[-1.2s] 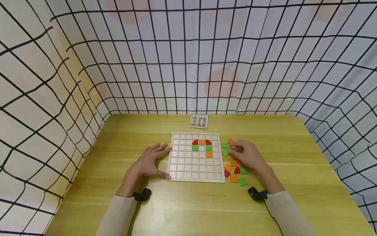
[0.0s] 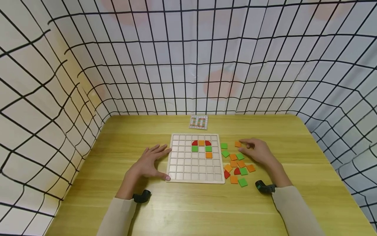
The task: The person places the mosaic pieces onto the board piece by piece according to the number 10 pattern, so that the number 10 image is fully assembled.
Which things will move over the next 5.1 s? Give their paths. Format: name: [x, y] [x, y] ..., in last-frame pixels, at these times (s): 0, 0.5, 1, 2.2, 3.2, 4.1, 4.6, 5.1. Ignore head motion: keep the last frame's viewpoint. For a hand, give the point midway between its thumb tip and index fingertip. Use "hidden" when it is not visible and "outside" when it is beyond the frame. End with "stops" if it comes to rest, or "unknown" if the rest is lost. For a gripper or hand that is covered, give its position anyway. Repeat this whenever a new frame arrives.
orange square tile: [238, 144] [238, 146] [230, 145] [197, 154] stops
right hand: [241, 145] [241, 146] [232, 145] [200, 154] [198, 154] [231, 153] [244, 154] [249, 153]

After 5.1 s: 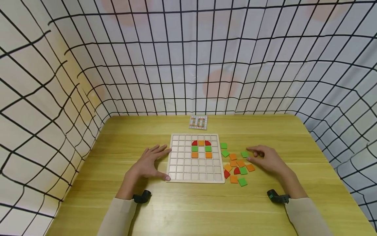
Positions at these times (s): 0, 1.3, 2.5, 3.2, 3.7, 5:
green square tile: [244, 155] [234, 153] [209, 161] stops
right hand: [248, 153] [237, 155] [213, 162] [215, 161] [231, 164] [246, 178]

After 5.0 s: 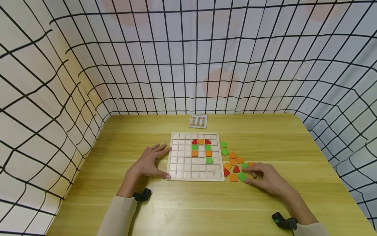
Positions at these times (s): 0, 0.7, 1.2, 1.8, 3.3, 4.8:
green square tile: [242, 177] [241, 176] [238, 168] [223, 157] [195, 159] [195, 159]
right hand: [245, 176] [245, 176] [241, 169] [226, 158] [199, 159] [224, 157]

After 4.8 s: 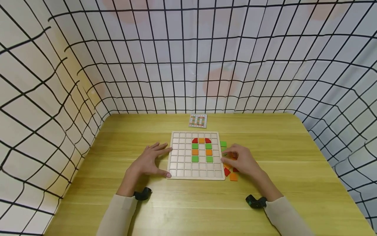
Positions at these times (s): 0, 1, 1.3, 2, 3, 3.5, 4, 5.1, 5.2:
red quarter-circle tile: [235, 170] [239, 168] [238, 170] [235, 172] [233, 172] [234, 173] [234, 174] [224, 167] [221, 167]
right hand: [224, 157] [240, 169] [240, 171] [239, 172] [237, 174] [236, 174] [236, 175] [225, 169] [222, 168]

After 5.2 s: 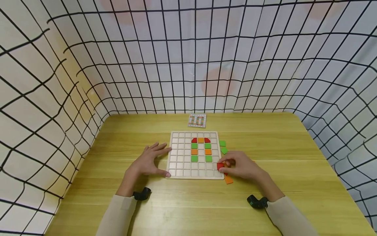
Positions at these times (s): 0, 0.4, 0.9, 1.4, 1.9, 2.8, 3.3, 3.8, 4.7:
red quarter-circle tile: [220, 167] [212, 165] [209, 165] stops
orange square tile: hidden [252, 163] [252, 163] [252, 163] [252, 163] [252, 163] [251, 163] [245, 159] [216, 158]
right hand: [221, 168] [214, 166] [210, 166] [212, 165] [228, 161] [252, 163] [254, 163] [247, 160] [218, 159]

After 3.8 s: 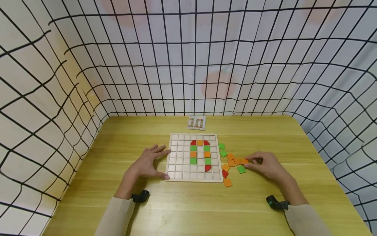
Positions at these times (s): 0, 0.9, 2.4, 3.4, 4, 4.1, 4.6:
orange square tile: [244, 161] [215, 160] [201, 168] stops
right hand: [246, 163] [217, 162] [205, 166] [229, 173] [233, 173] stops

